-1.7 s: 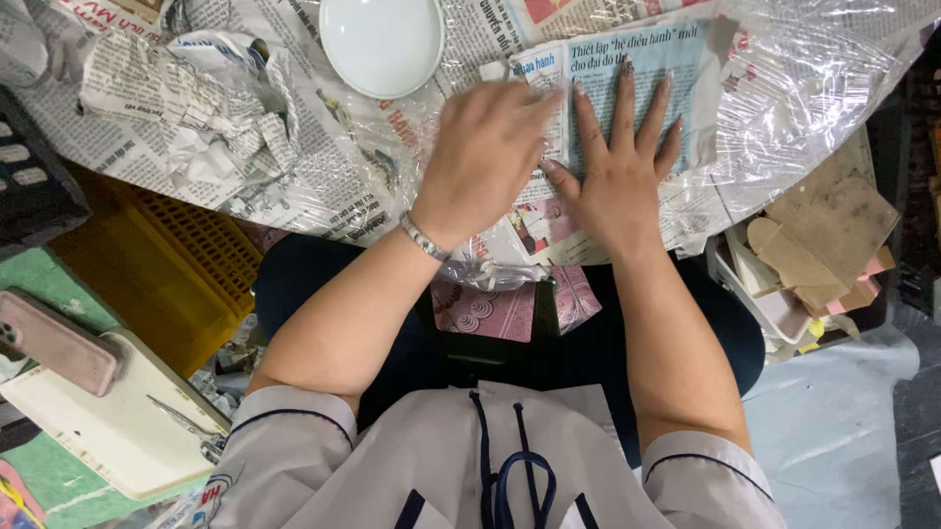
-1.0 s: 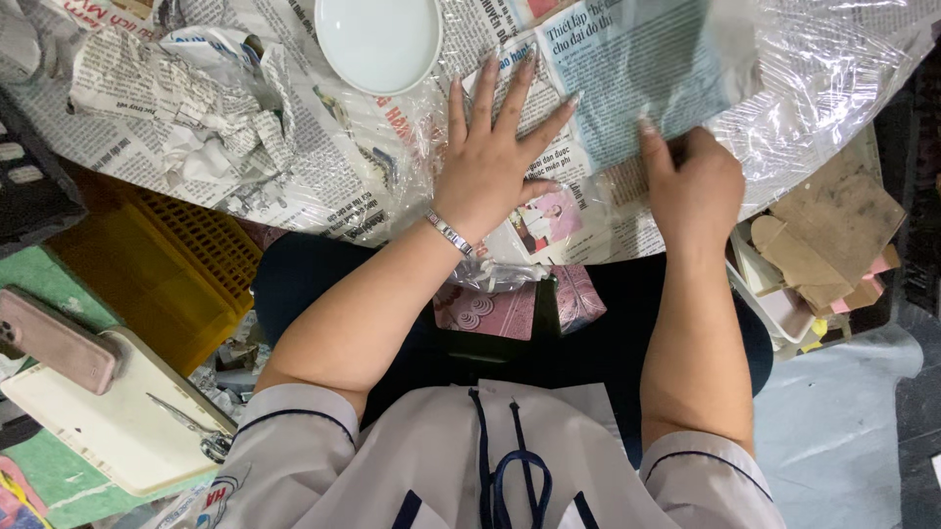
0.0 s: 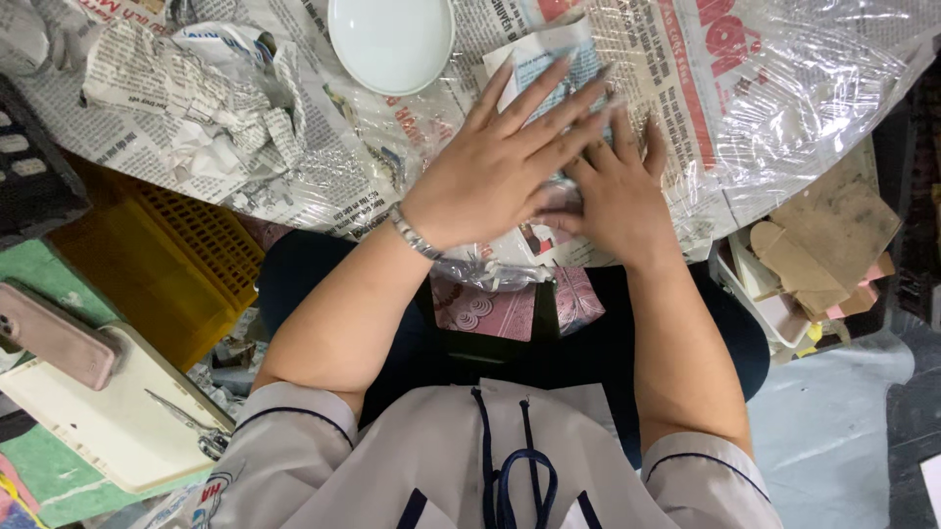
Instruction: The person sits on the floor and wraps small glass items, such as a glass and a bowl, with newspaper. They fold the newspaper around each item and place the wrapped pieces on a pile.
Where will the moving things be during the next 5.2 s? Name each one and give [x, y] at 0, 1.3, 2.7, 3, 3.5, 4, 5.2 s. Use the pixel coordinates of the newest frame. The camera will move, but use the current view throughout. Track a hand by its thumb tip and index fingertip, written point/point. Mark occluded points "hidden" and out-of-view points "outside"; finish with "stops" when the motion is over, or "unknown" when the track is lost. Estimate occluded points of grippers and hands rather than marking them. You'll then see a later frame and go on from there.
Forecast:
newspaper piece with light-blue panel: [547, 81] [603, 121] outside outside outside stops
newspaper sheet with blue headline: hidden hidden outside outside outside outside [447, 89]
left hand: [569, 212]/[592, 109] [583, 159]/[614, 82] outside outside [518, 143]/[498, 73] [319, 127]/[350, 79] [495, 148]/[474, 135]
right hand: [539, 223]/[559, 125] [611, 120]/[663, 73] outside outside outside outside [580, 164]/[574, 144]

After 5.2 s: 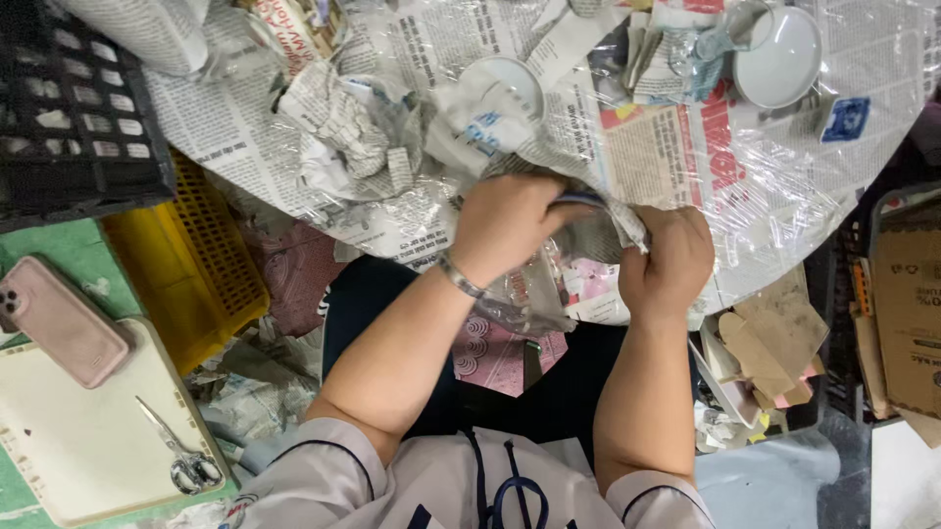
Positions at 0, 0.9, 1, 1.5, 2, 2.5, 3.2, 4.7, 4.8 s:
newspaper sheet with blue headline: [551, 165] [767, 147] [755, 149] [748, 165] [669, 355] [600, 434] [613, 425] [624, 410] [622, 406]
small white dish with blue rim: [576, 201] [522, 106] [517, 116] [519, 118] [518, 199] hidden hidden hidden hidden
left hand: [593, 212]/[570, 200] [500, 113]/[494, 121] [500, 122]/[487, 135] [500, 133]/[461, 145] [557, 301]/[543, 284] [602, 495]/[624, 455] [532, 473]/[551, 432] [576, 389]/[563, 385] [572, 391]/[558, 385]
right hand: [640, 233]/[642, 218] [813, 198]/[811, 168] [808, 199]/[804, 171] [796, 200]/[793, 177] [711, 409]/[783, 410] outside/[654, 490] [623, 481]/[627, 477] [673, 423]/[675, 412] [670, 419]/[680, 410]

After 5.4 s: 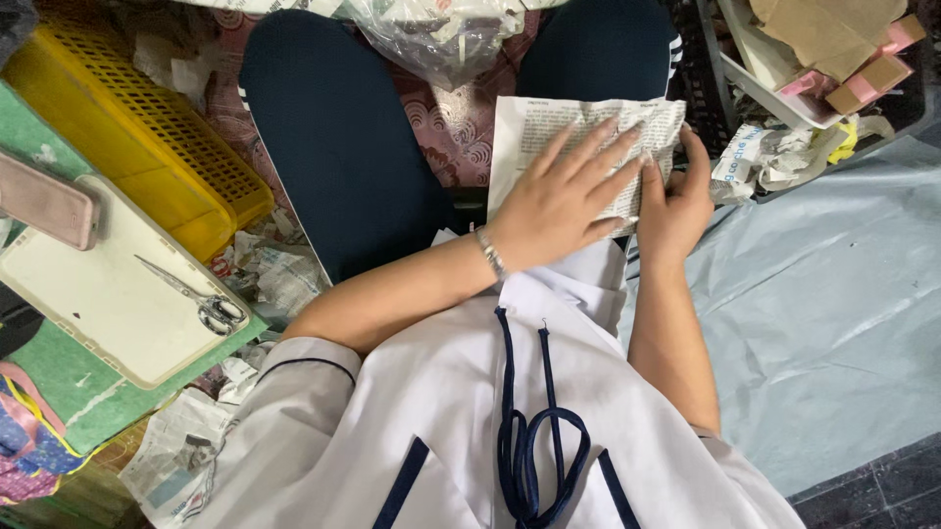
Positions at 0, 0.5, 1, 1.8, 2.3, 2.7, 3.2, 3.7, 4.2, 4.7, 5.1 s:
newspaper sheet with blue headline: [585, 159] [623, 159] [607, 184] [625, 152] [601, 179] [594, 172] outside outside outside outside outside
left hand: [618, 226]/[632, 162] [610, 217]/[612, 126] [589, 186]/[541, 103] [500, 211]/[491, 159] [548, 230]/[549, 216] [557, 171]/[525, 142] outside outside outside outside outside
right hand: [648, 166]/[685, 139] [620, 204]/[648, 167] [664, 185]/[684, 142] [615, 224]/[610, 206] [636, 221]/[639, 198] [630, 186]/[659, 179] outside outside outside outside outside

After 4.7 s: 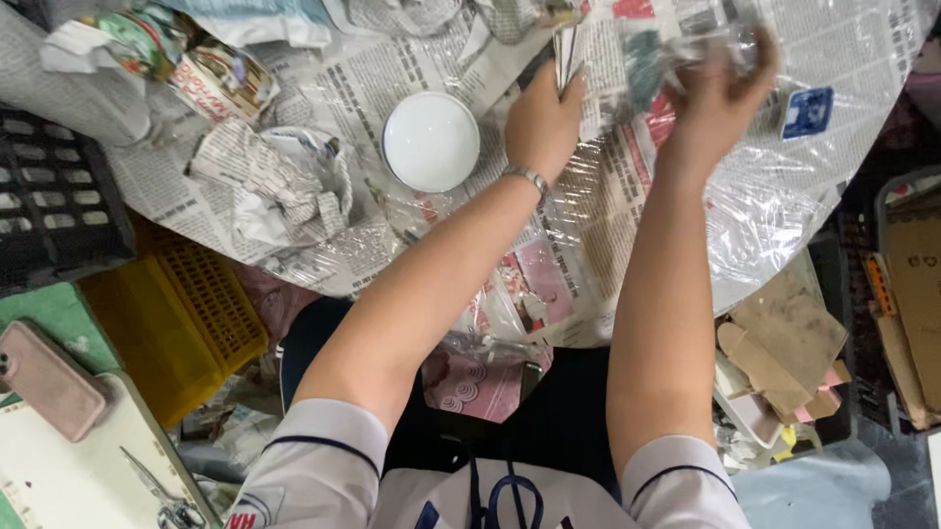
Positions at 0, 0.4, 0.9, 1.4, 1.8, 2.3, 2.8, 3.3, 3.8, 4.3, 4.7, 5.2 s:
small clear glass vase: [713, 56] [660, 57] [619, 84] [619, 84] [619, 84] [619, 84] [619, 84] [619, 84] hidden hidden hidden hidden
newspaper sheet with blue headline: [588, 66] [620, 47] [593, 81] [593, 81] [593, 81] [593, 81] [593, 81] [593, 81] hidden hidden hidden hidden
crumpled newspaper sheet with dense text: [262, 173] [262, 173] [262, 173] [262, 173] [262, 173] [246, 164] [598, 237] [545, 214] [538, 203] [534, 211] [511, 246] [515, 219]
left hand: [585, 73]/[574, 73] [597, 61]/[560, 16] [507, 231]/[494, 181] [463, 226]/[471, 225] [419, 269]/[421, 268] [307, 274]/[327, 262] [482, 270]/[477, 166] [555, 260]/[533, 194] [535, 237]/[525, 202] [489, 201]/[504, 176] [466, 194]/[528, 199] [460, 205]/[505, 165]
right hand: [698, 61]/[762, 31] [639, 77]/[694, 30] [618, 130]/[736, 65] [484, 265]/[495, 221] [385, 250]/[373, 215] [252, 203]/[250, 133] [611, 242]/[607, 211] [559, 225]/[570, 200] [563, 234]/[612, 219] [575, 233]/[596, 225] [547, 273]/[558, 219] [503, 263]/[564, 180]

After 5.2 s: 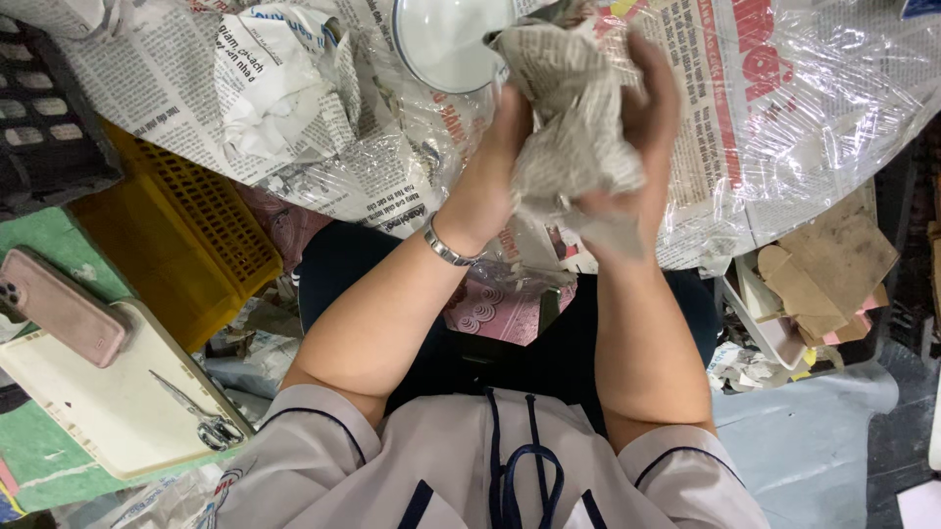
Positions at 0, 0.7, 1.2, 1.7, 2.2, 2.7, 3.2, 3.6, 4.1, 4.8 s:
crumpled newspaper sheet with dense text: [570, 118] [562, 124] [475, 137] [632, 187] [507, 188] [649, 357] [609, 381] [625, 377] [630, 376] [619, 380]
left hand: [506, 94]/[556, 49] [456, 147]/[487, 128] [390, 90]/[440, 100] [393, 68]/[440, 58] [478, 93]/[483, 67] [573, 379]/[563, 323] [526, 468]/[532, 463] [592, 427]/[645, 405] [563, 451]/[641, 409] [525, 380]/[592, 405]
right hand: [556, 173]/[645, 61] [648, 124]/[645, 48] [600, 142]/[608, 81] [629, 119]/[674, 68] [651, 148]/[740, 78] [583, 426]/[577, 439] [619, 436]/[605, 426] [639, 436]/[618, 431] [650, 420]/[632, 404] [657, 423]/[636, 405]

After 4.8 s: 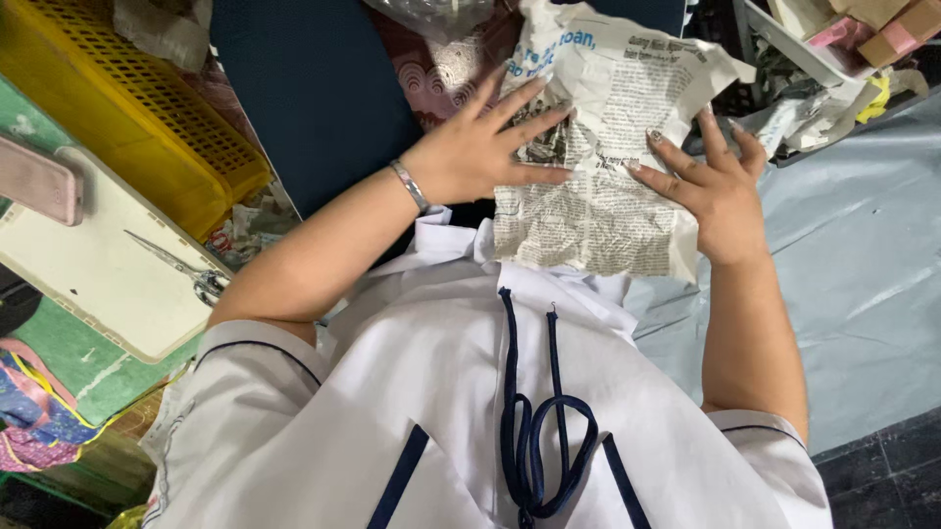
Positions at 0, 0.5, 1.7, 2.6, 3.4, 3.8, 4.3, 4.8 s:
crumpled newspaper sheet with dense text: [610, 144] [611, 141] [610, 123] [604, 136] [601, 146] [599, 148] [600, 135] [608, 154]
left hand: [504, 180]/[578, 175] [523, 172]/[497, 174] [523, 120]/[521, 43] [605, 216]/[639, 138] [604, 222]/[616, 119] [579, 161]/[544, 70] [523, 157]/[511, 129] [497, 184]/[548, 148]
right hand: [666, 182]/[638, 172] [669, 178]/[668, 168] [691, 124]/[687, 111] [660, 146]/[724, 96] [641, 164]/[671, 113] [662, 164]/[674, 131] [578, 236]/[593, 199] [631, 222]/[617, 211]

